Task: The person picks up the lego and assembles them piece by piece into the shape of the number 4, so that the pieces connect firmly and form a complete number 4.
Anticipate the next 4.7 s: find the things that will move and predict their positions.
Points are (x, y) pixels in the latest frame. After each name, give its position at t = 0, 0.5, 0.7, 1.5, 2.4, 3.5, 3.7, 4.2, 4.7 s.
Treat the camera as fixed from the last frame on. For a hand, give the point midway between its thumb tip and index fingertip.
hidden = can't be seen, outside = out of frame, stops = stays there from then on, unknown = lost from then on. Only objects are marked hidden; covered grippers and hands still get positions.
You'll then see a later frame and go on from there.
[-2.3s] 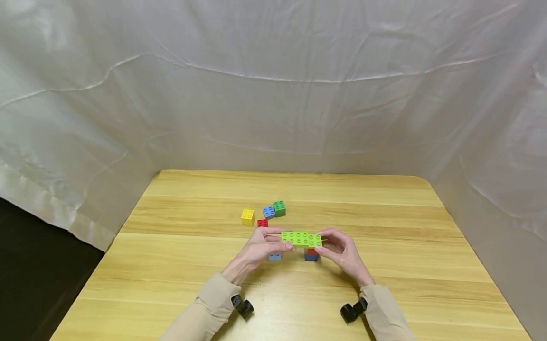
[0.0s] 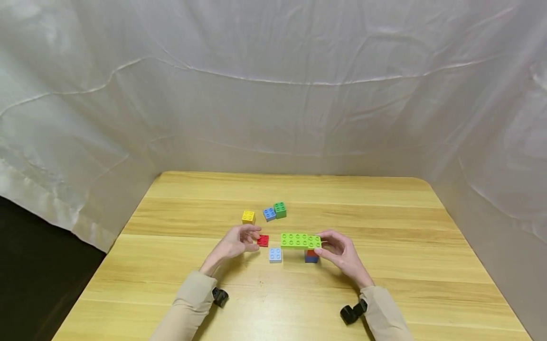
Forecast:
flat red lego plate: (263, 241) (263, 241) (263, 241) (263, 241) (262, 229) (295, 232) (301, 232) (311, 236) (314, 239)
left hand: (261, 240) (263, 244) (264, 244) (265, 244) (264, 232) (297, 233) (303, 234) (311, 237) (315, 239)

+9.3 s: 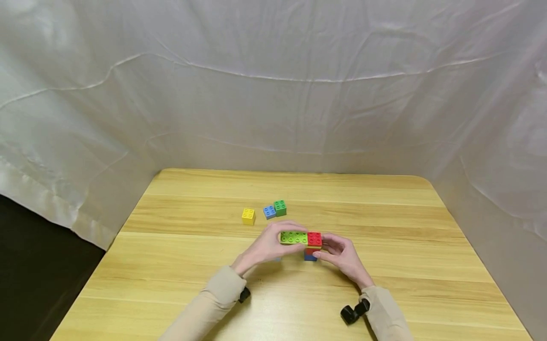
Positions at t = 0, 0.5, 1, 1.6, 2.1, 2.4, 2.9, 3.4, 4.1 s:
pale blue lego plate: (278, 259) (278, 259) (276, 253) (274, 252) (262, 246) stops
left hand: (307, 240) (283, 243) (277, 253) (275, 255) (262, 245) (252, 223) (248, 216) (249, 217) (258, 217)

